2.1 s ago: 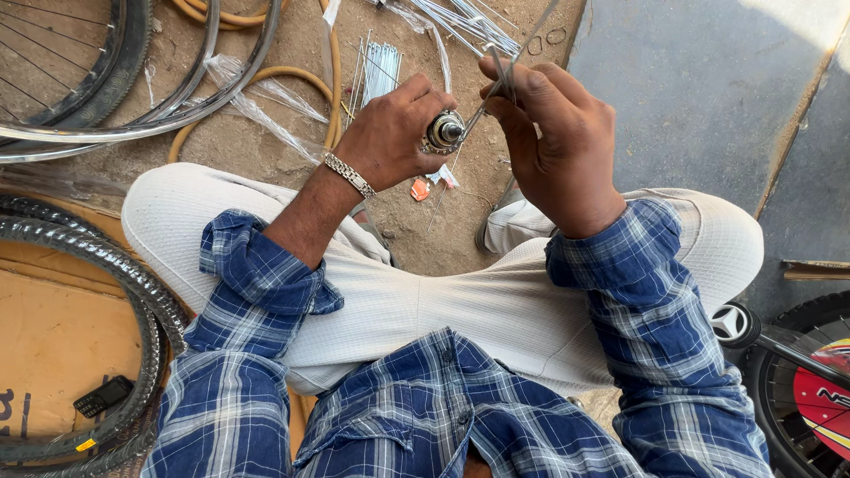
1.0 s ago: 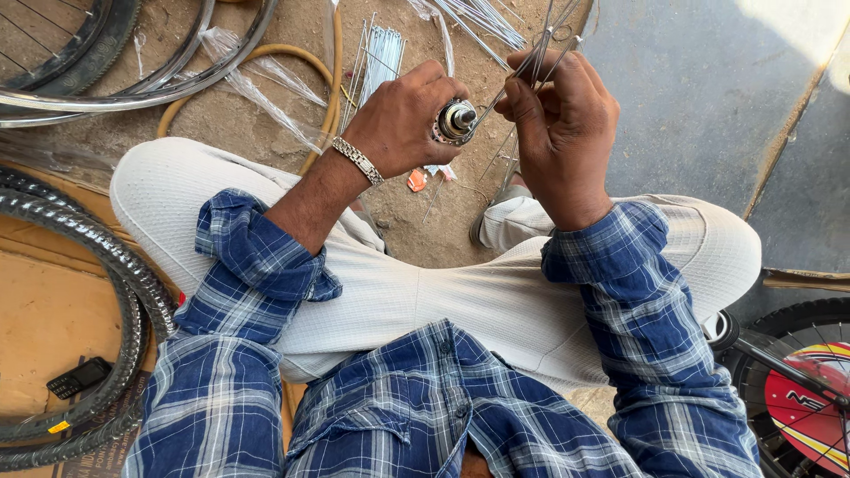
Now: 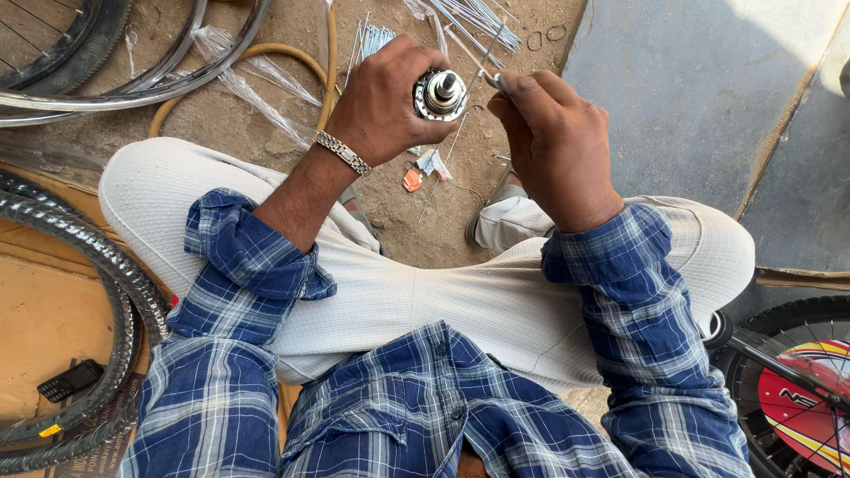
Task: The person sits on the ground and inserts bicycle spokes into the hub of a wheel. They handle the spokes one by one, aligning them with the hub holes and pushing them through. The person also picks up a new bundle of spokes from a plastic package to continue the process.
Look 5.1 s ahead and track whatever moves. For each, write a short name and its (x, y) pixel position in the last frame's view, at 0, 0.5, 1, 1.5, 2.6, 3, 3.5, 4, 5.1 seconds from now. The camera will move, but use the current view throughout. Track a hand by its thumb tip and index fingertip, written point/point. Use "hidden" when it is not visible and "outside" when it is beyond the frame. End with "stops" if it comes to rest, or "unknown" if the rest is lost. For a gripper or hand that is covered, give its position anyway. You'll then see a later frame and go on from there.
silver bicycle wheel hub: (441, 94) (445, 90) (457, 110) (455, 115) (469, 129) (469, 126) (458, 96) (430, 34) (426, 35)
small bunch of metal spokes: (494, 80) (499, 75) (530, 84) (642, 121) (570, 58) (569, 60) (506, 91) (518, 93) (510, 146)
left hand: (453, 126)/(441, 71) (462, 119)/(447, 61) (462, 139)/(466, 82) (457, 142)/(457, 90) (475, 164)/(467, 107) (475, 158)/(466, 101) (475, 125)/(452, 70) (456, 68)/(418, 24) (439, 52)/(398, 3)
right hand: (494, 98)/(494, 75) (488, 95)/(471, 81) (492, 98)/(495, 80) (790, 97)/(776, 67) (561, 65)/(565, 41) (539, 83)/(559, 39) (498, 108)/(498, 80) (517, 94)/(508, 96) (511, 158)/(499, 164)

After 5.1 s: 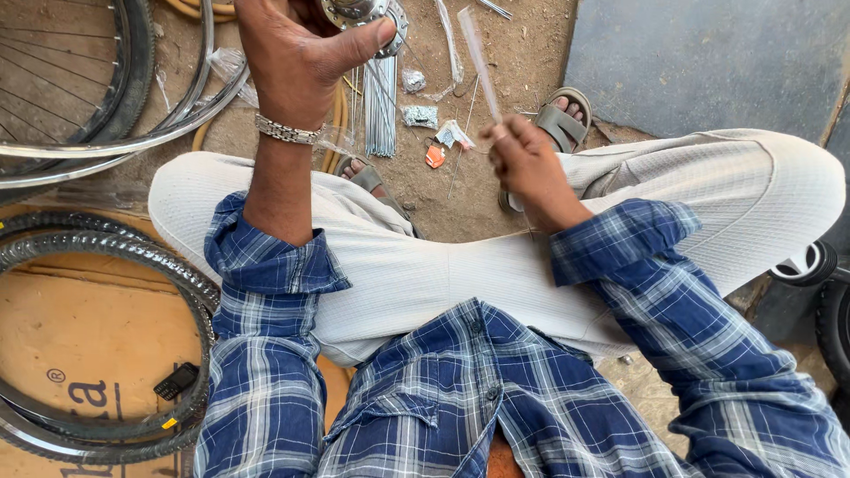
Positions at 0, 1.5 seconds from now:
silver bicycle wheel hub: (367, 16) (334, 38)
small bunch of metal spokes: (494, 113) (497, 48)
left hand: (383, 32)/outside (312, 64)/outside
right hand: (497, 126)/(486, 134) (499, 53)/(526, 40)

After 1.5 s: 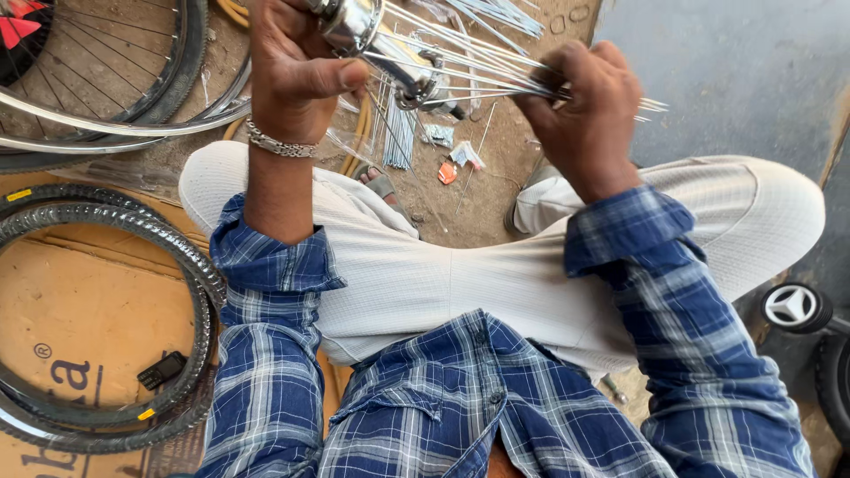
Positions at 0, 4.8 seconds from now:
small bunch of metal spokes: (518, 77) outside
right hand: (519, 82)/(544, 72) outside

